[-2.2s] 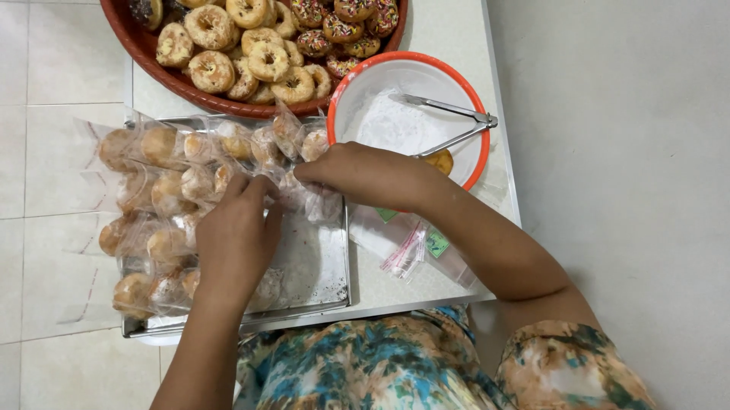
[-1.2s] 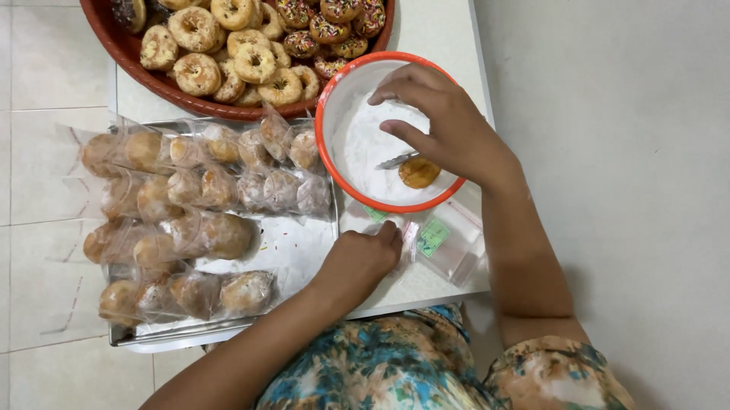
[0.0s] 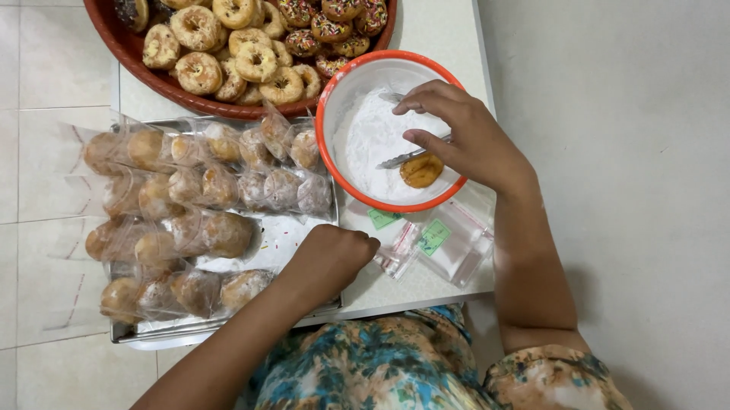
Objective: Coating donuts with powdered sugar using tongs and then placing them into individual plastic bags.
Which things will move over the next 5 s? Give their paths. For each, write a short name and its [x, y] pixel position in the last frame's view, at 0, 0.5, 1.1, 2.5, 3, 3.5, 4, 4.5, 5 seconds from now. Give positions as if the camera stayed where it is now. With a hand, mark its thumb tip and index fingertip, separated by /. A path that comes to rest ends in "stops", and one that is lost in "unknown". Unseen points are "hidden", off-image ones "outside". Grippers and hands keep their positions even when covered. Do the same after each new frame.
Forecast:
clear plastic bag with red strip: [379, 243] [391, 234] [390, 244] [438, 74] [435, 70] [431, 71] [407, 108] [397, 126] [398, 131]
left hand: [351, 252]/[358, 258] [366, 235]/[379, 229] [386, 246]/[386, 252] unknown
right hand: [406, 133]/[397, 114] [406, 138]/[397, 116] [406, 136]/[394, 116] [436, 91]/[438, 92] [433, 82]/[437, 82] [431, 83]/[433, 86] [425, 100]/[423, 105] [419, 119]/[401, 125] [404, 141]/[399, 128]

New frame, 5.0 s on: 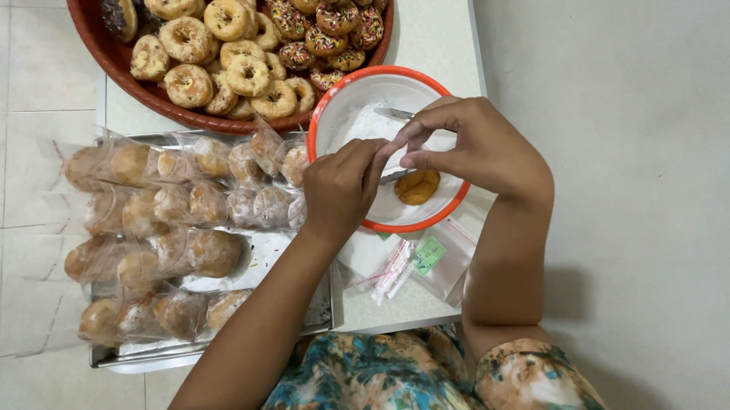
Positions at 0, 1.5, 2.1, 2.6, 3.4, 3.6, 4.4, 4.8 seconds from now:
metal tongs: [405, 159] [405, 159] [405, 159] [405, 159] [408, 137] [431, 127] [417, 137] [417, 124]
clear plastic bag with red strip: [395, 150] [383, 147] [408, 135] [384, 122] [366, 122] [367, 123] [369, 121] [363, 123]
left hand: [389, 149]/[385, 148] [371, 144]/[365, 149] [400, 150]/[399, 134] [374, 138]/[371, 137] [356, 138]/[356, 144] [357, 139]/[356, 146] [359, 141]/[358, 144] [353, 141]/[353, 152]
right hand: [401, 161]/[396, 147] [413, 157]/[393, 159] [422, 125]/[395, 159] [437, 123]/[425, 115] [425, 154]/[427, 119] [452, 139]/[448, 126] [440, 144]/[436, 132] [436, 137]/[433, 124]

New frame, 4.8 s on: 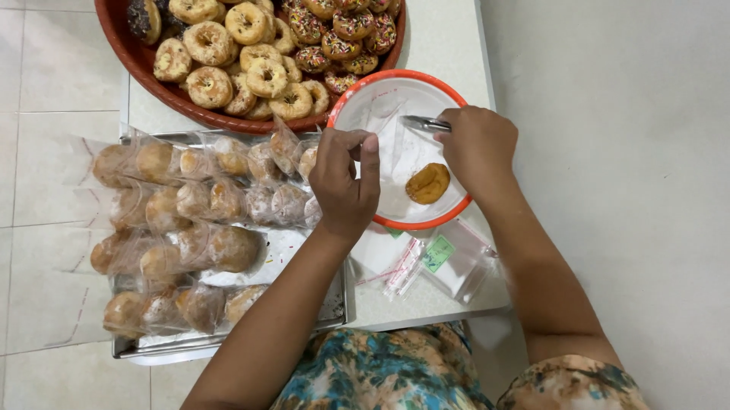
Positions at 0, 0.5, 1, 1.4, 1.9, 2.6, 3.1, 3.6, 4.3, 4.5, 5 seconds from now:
metal tongs: [429, 124] [427, 156] [425, 164] [413, 170] [432, 133] [463, 174] [440, 132] [446, 159] [463, 175] [440, 191] [418, 173]
small golden donut: [428, 183] [428, 183] [428, 183] [428, 183] [428, 183] [428, 180] [410, 131] [413, 167] [397, 151] stops
clear plastic bag with red strip: [380, 122] [379, 121] [378, 119] [379, 119] [379, 118] [383, 122] [393, 129] [399, 130] [396, 126] [396, 126] [373, 126]
left hand: [370, 139]/[369, 149] [365, 138]/[366, 145] [363, 137]/[365, 142] [365, 136]/[365, 143] [366, 138]/[367, 144] [369, 137]/[371, 147] [388, 143]/[386, 149] [392, 142]/[389, 151] [385, 140]/[384, 149] [384, 140]/[383, 148] [363, 137]/[367, 143]
right hand: [445, 138]/[442, 125] [443, 161]/[438, 148] [442, 169]/[434, 152] [431, 175]/[420, 157] [443, 155]/[436, 139] [483, 188]/[472, 157] [449, 151]/[444, 119] [458, 180]/[456, 148] [478, 184]/[474, 163] [456, 196]/[448, 183] [426, 187]/[412, 162]

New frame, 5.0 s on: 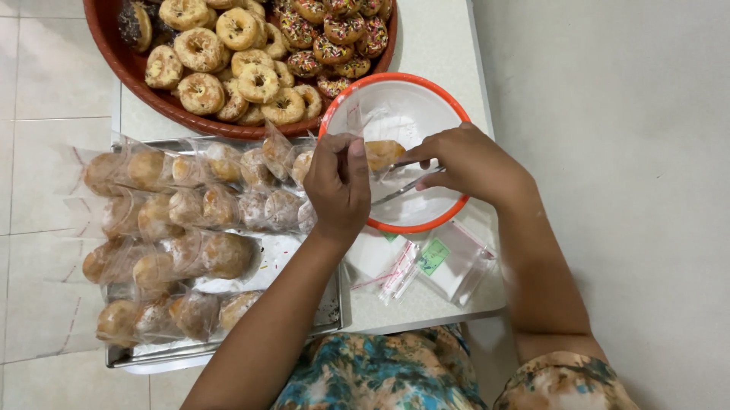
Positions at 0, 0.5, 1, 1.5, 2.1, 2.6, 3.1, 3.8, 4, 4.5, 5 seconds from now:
metal tongs: [408, 179] [410, 160] [416, 154] [429, 145] [429, 151] [424, 156] [424, 168] [437, 121] [423, 153] [421, 156] [450, 170]
small golden donut: [383, 155] [382, 153] [386, 153] [399, 148] [377, 156] [382, 173] [380, 187] [406, 115] [389, 149] [388, 156] [382, 152]
right hand: [419, 191]/[405, 167] [415, 168]/[406, 155] [430, 169]/[420, 138] [439, 150]/[441, 145] [438, 154]/[439, 146] [433, 158]/[440, 155] [430, 167]/[428, 165] [451, 137]/[445, 116] [437, 164]/[430, 151] [426, 166]/[430, 154] [457, 172]/[460, 163]

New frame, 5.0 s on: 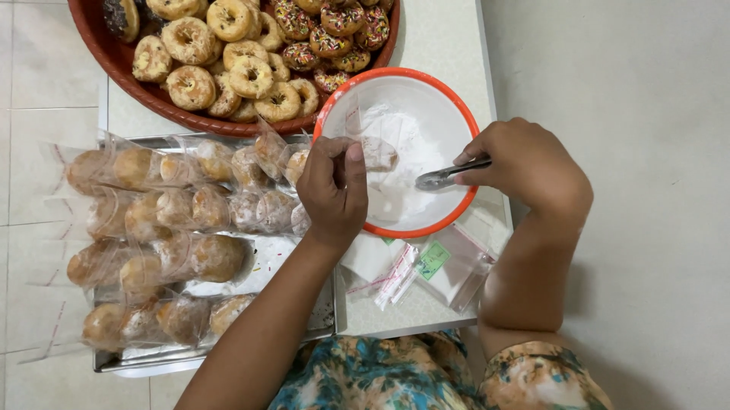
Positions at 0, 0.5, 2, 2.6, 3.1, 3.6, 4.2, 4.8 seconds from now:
metal tongs: [452, 174] [412, 178] [411, 144] [406, 137] [432, 148] [451, 130] [438, 140] [430, 145]
right hand: [458, 177]/[463, 167] [422, 186]/[418, 173] [418, 156]/[414, 136] [415, 156]/[412, 136] [444, 161]/[439, 141] [461, 147]/[460, 119] [449, 151]/[445, 132] [442, 156]/[437, 133]

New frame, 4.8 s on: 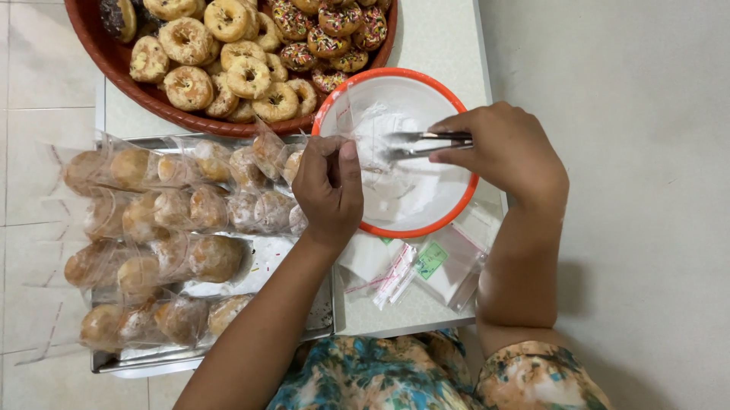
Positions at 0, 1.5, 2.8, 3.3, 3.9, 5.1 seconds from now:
metal tongs: [427, 145] [424, 137] [437, 172] [414, 172] [443, 155] [405, 170]
small golden donut: [375, 158] [384, 138] [390, 150] stops
right hand: [439, 155]/[434, 132] [429, 159]/[429, 127] [447, 184]/[443, 155] [424, 182]/[417, 165] [454, 164]/[454, 147] [416, 183]/[404, 158]

